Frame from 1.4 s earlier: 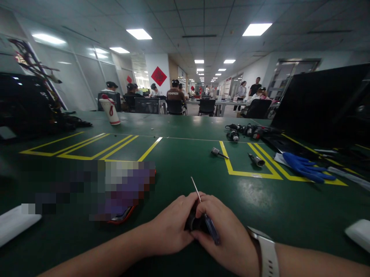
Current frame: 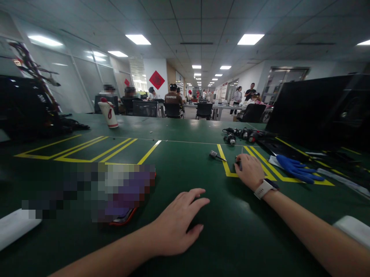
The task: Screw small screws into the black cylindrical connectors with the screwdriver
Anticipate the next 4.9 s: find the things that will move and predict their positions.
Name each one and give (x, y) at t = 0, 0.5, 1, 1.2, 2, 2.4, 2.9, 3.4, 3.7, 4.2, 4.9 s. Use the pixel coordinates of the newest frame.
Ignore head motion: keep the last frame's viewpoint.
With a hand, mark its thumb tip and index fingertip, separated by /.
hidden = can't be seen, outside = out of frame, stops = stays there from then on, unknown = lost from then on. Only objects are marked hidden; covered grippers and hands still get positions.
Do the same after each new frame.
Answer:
small purple-handled screwdriver: (241, 162) (225, 171) (201, 185) (196, 194) (211, 213) (218, 204) (213, 173) (211, 159) (211, 154) (228, 160) (220, 215)
black cylindrical connector: (238, 161) (228, 159) (228, 159) (228, 159) (228, 159) (228, 159) hidden hidden hidden hidden (229, 162)
black cylindrical connector: (215, 155) (212, 155) (185, 186) (179, 193) (181, 197) (180, 197) (179, 195) (180, 196) (181, 197) (182, 199) (184, 201)
left hand: (198, 229)/(212, 203) (199, 223)/(207, 198) (195, 196)/(194, 180) (193, 196)/(193, 179) (188, 197)/(183, 200) (189, 198)/(184, 199) (190, 199)/(185, 200) (189, 202)/(186, 202) (190, 203)/(187, 201) (192, 203)/(189, 202) (190, 205)/(189, 206)
right hand: (236, 164)/(236, 162) (211, 157)/(212, 153) (199, 190)/(194, 186) (193, 202)/(188, 199) (198, 204)/(201, 222) (207, 194)/(208, 214) unknown

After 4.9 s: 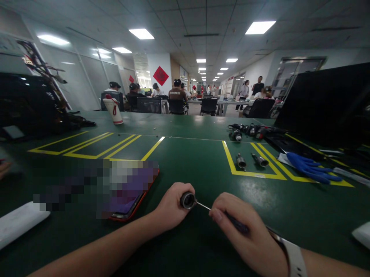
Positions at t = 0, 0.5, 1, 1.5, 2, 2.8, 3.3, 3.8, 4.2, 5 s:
small purple-handled screwdriver: (225, 217) (221, 204) (220, 205) (224, 214) (225, 213) (225, 215) (225, 214) (223, 211) (224, 214) (224, 216)
right hand: (214, 210)/(214, 227) (217, 193)/(213, 208) (216, 195)/(212, 210) (214, 205)/(214, 222) (217, 204)/(215, 222) (215, 205)/(214, 223) (215, 204)/(214, 221) (217, 202)/(214, 217) (214, 204)/(214, 222) (214, 206)/(213, 222)

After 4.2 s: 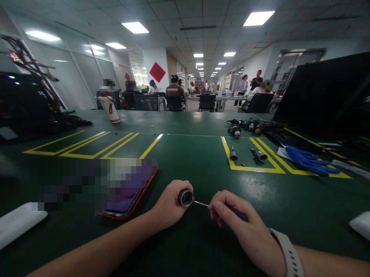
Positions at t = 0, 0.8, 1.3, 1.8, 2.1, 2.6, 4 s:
small purple-handled screwdriver: (223, 210) (223, 212) (223, 210) (222, 213) (221, 215) (218, 217) (220, 203)
right hand: (212, 200)/(212, 218) (212, 202)/(211, 218) (214, 201)/(213, 216) (213, 207)/(212, 224) (210, 213)/(208, 225) (208, 217)/(205, 224) (212, 198)/(210, 209)

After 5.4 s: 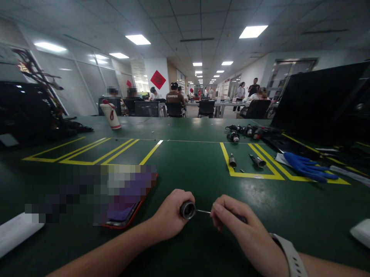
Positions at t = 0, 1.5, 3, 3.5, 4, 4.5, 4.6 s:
small purple-handled screwdriver: (223, 215) (222, 215) (225, 224) (228, 230) (218, 211) stops
left hand: (190, 215)/(192, 214) (190, 217)/(192, 218) (197, 220)/(192, 217) stops
right hand: (213, 204)/(215, 223) (213, 203)/(216, 222) (215, 217)/(218, 239) (218, 222)/(218, 242) (214, 200)/(214, 216) (214, 197)/(214, 213) (215, 197)/(214, 213)

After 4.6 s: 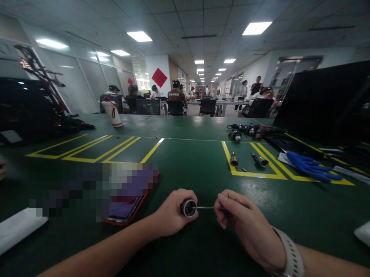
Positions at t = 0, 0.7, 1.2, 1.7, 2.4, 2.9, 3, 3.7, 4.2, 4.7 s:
small purple-handled screwdriver: (221, 208) (222, 206) (226, 226) (229, 219) (203, 221) (229, 187) (243, 175) (247, 160) (261, 160) (257, 157)
black cylindrical connector: (188, 208) (189, 206) (188, 206) (186, 203) (192, 229) (213, 197) (233, 178) (246, 161) stops
black cylindrical connector: (261, 161) (261, 161) (261, 161) (261, 161) (261, 161) (261, 161) (261, 161) (258, 159) (256, 158) (252, 158)
left hand: (197, 214)/(194, 211) (197, 213)/(194, 211) (197, 211)/(193, 210) (200, 212)/(194, 208) (203, 230)/(202, 225) (201, 212)/(199, 178) (199, 209)/(200, 180) (200, 211)/(205, 196) (200, 212)/(206, 198) (200, 212)/(206, 199)
right hand: (217, 193)/(217, 209) (218, 192)/(218, 208) (215, 216)/(217, 235) (218, 213)/(220, 230) (199, 242)/(193, 238) (226, 192)/(221, 190) (235, 177)/(233, 173) (241, 159)/(243, 156) (254, 160)/(255, 156) (245, 159)/(248, 155)

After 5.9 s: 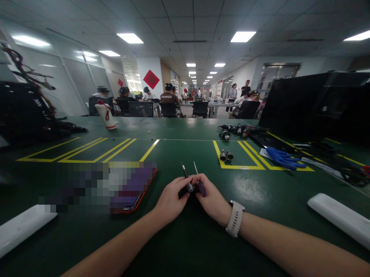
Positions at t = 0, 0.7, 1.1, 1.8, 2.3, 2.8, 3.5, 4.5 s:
small purple-handled screwdriver: (201, 184) (204, 182) (204, 181) (210, 177) (210, 182) (208, 183) (212, 186) (203, 183)
black cylindrical connector: (188, 185) (191, 184) (187, 179) (186, 179) (184, 178) (184, 178) (181, 176) (180, 175)
left hand: (186, 194)/(197, 179) (186, 194)/(199, 183) (188, 188)/(190, 176) (187, 184)/(186, 174) (186, 181)/(184, 173) (185, 180)/(184, 173) (180, 176)/(180, 170) (181, 179)/(180, 171)
right hand: (199, 195)/(193, 185) (199, 194)/(195, 181) (200, 196)/(195, 180) (202, 176)/(199, 174) (205, 172)/(202, 187) (199, 177)/(196, 190) (205, 173)/(209, 188) (197, 183)/(195, 188)

